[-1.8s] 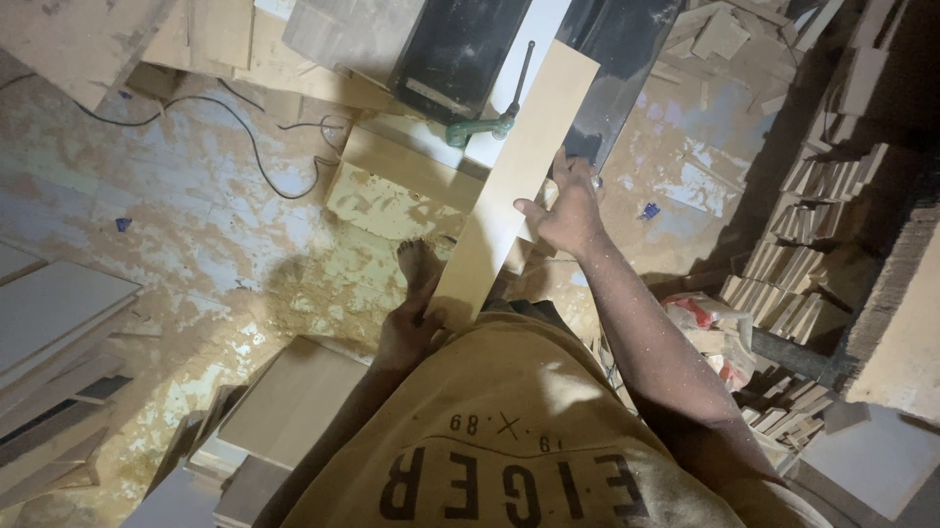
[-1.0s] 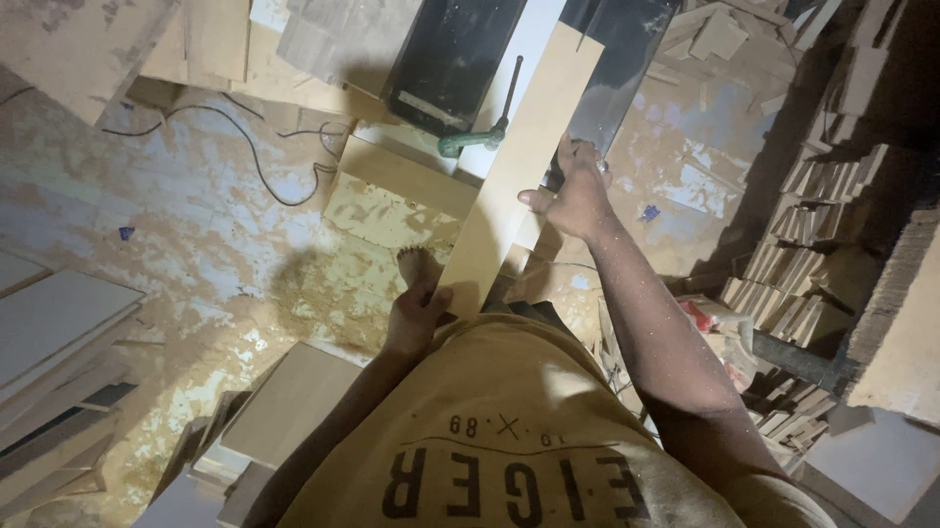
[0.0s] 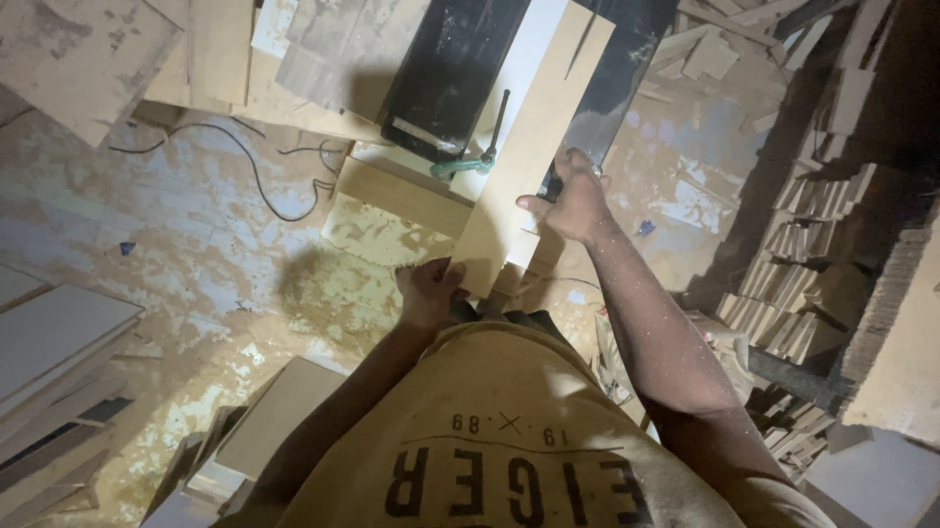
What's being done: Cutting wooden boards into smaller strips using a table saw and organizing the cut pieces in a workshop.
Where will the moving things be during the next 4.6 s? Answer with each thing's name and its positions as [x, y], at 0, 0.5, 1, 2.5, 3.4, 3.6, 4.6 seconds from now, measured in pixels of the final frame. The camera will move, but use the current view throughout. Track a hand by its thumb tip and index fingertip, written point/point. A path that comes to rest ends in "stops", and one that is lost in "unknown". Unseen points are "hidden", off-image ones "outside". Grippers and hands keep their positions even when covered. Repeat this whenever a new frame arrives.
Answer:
pale wooden board, ripped to a wide strip: [533, 151] [542, 127] [553, 100] [575, 44] [588, 20] [590, 8] [592, 1]
left hand: [460, 263]/[456, 262] [472, 239]/[469, 238] [485, 217]/[480, 218] [433, 250]/[412, 236] [330, 233]/[316, 221] [355, 173]/[348, 164] [509, 119]/[530, 81]
right hand: [522, 200]/[548, 159] [523, 217]/[546, 167] [533, 194]/[546, 156] [534, 199]/[544, 183] [543, 181]/[539, 181] [541, 171]/[537, 174] [557, 130]/[556, 137]

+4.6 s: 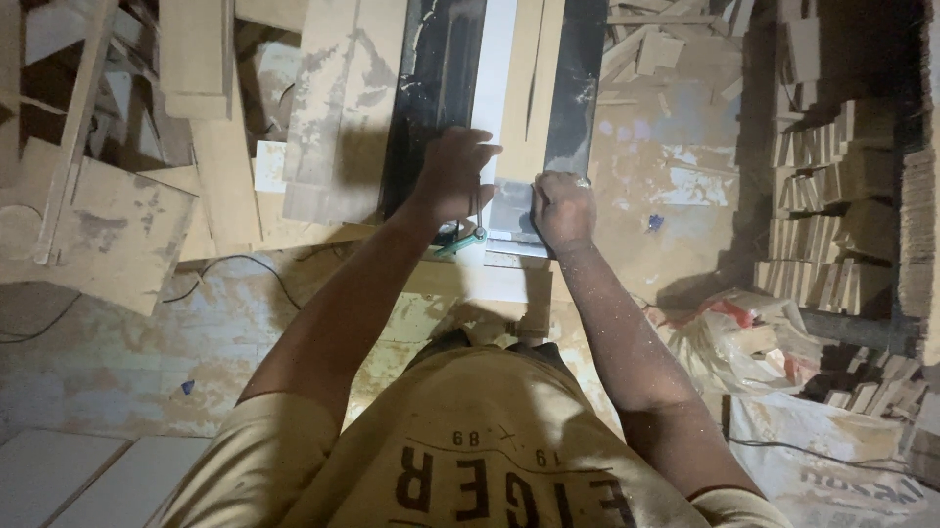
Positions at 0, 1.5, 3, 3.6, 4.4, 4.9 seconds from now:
pale wooden board, ripped to a wide strip: [529, 70] [529, 62] [532, 10] [534, 5] outside [515, 21]
narrow wooden strip: hidden hidden [569, 20] [573, 20] [581, 15] [634, 60]
left hand: [490, 187]/[497, 152] [505, 123]/[509, 105] [514, 69]/[517, 50] [516, 60]/[522, 42] [528, 21]/outside outside
right hand: [535, 181]/[536, 188] [543, 154]/[540, 149] [579, 109]/[570, 108] [582, 112]/[573, 108] [582, 109]/[601, 105] [642, 196]/[642, 180]

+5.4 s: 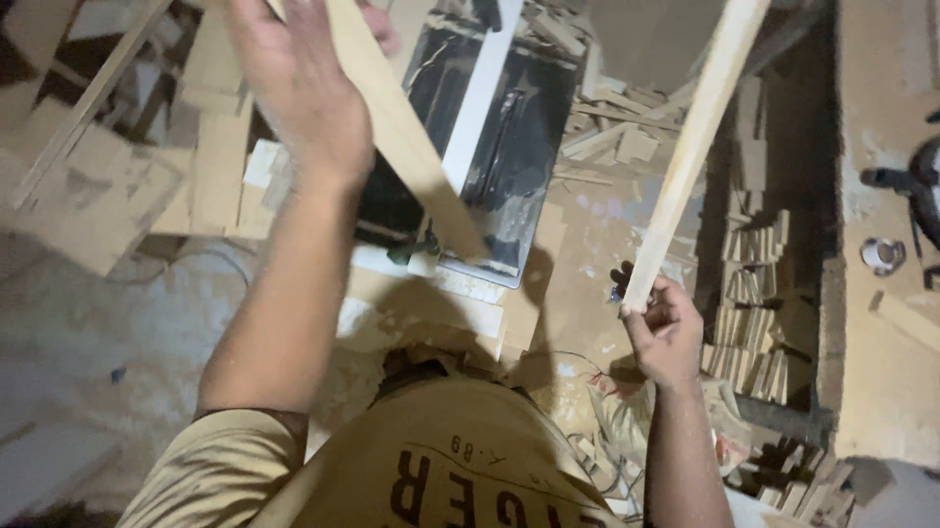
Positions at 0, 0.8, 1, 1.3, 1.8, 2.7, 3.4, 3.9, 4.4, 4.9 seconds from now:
pale wooden board, ripped to a wide strip: [385, 103] [407, 315] [409, 332] [410, 345] [395, 345] [383, 322] [391, 328] [387, 338] [388, 341] [379, 335]
narrow wooden strip: [699, 132] [420, 328] [415, 346] [410, 356] [395, 345] [374, 303] [381, 313] [381, 327] [383, 330] [337, 308]
left hand: [301, 12]/outside [241, 268]/[308, 233] [230, 285]/[258, 243] [212, 311]/[258, 258] [235, 300]/[253, 272] [267, 285]/[271, 295] [285, 288]/[280, 298] [294, 315]/[285, 308] [298, 318]/[288, 313] [263, 331]/[249, 324]
right hand: [622, 305]/[637, 278] [560, 395]/[553, 364] [547, 405]/[539, 375] [543, 395]/[533, 369] [530, 374]/[518, 356] [483, 339]/[493, 337] [492, 356]/[497, 360] [474, 360]/[481, 363] [475, 347]/[494, 346] [398, 270]/[383, 257]

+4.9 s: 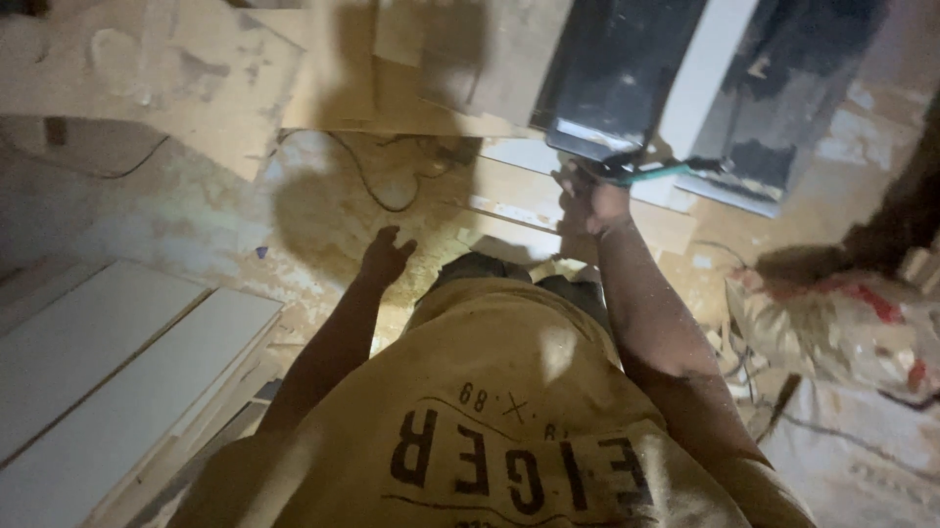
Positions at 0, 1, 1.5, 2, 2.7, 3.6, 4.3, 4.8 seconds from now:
narrow wooden strip: [511, 226] [537, 237] [630, 297] [694, 366] hidden hidden [769, 313] [769, 313]
pale wooden plank: [566, 202] [566, 202] [592, 205] [586, 211] [615, 268] outside outside outside
left hand: [416, 238]/[396, 228] [457, 217]/[450, 196] [524, 200]/[542, 172] [538, 217]/[565, 183] [516, 319]/[522, 288] [735, 354]/[763, 323] [908, 451]/outside [715, 339]/[701, 318]
right hand: [600, 186]/[557, 157] [589, 268]/[585, 246] [663, 350]/[665, 340] [680, 420]/[692, 421] [675, 254]/[688, 240] outside outside outside

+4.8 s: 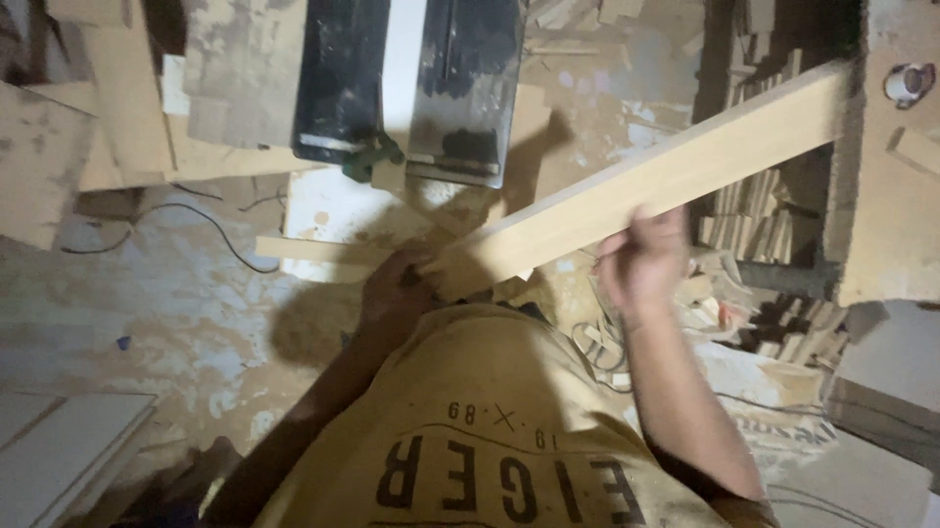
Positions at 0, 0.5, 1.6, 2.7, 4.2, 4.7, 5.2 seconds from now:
pale wooden plank: [639, 183] [439, 240] [434, 202] [437, 161] [446, 100] [444, 74] [445, 56]
left hand: [434, 275]/[428, 262] [385, 367]/[383, 364] [405, 349]/[400, 353] [405, 299]/[404, 317] [419, 237]/[418, 239] [421, 215]/[424, 221] [420, 187]/[428, 199]
right hand: [636, 205]/[646, 189] [454, 242]/[458, 223] [452, 215]/[453, 166] [450, 177]/[456, 130] [442, 166]/[464, 141] [449, 173]/[466, 146] [450, 166]/[462, 146]

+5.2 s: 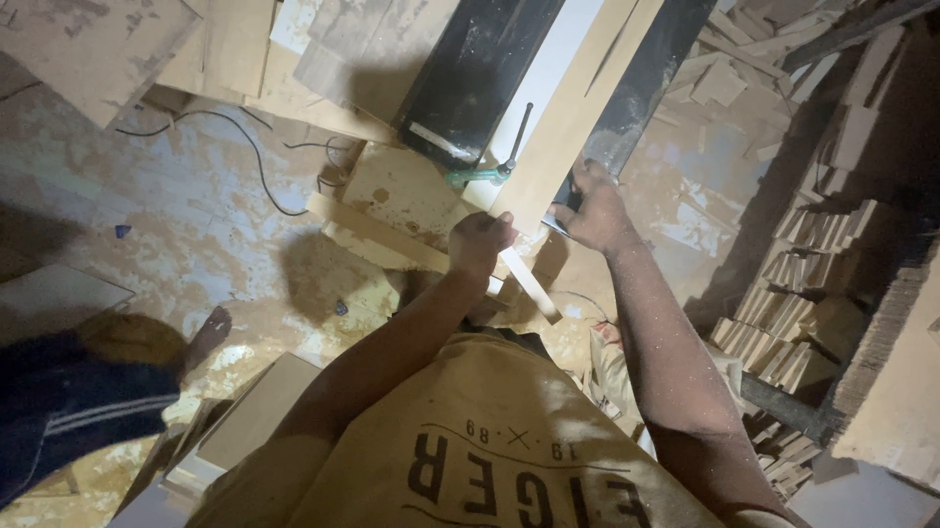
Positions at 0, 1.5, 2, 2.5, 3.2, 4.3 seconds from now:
pale wooden plank: [579, 100] [601, 74] [610, 62] [616, 51] [617, 42] [621, 17]
left hand: [509, 215]/[508, 227] [383, 326]/[365, 329] [343, 284]/[340, 278] [458, 128]/[463, 121] [540, 112]/[541, 113] [579, 64]/[575, 72]
right hand: [547, 207]/[565, 192] [554, 195]/[561, 199] [560, 186]/[562, 184] [569, 166]/[572, 161] [583, 150]/[585, 135] [625, 117]/[616, 106]

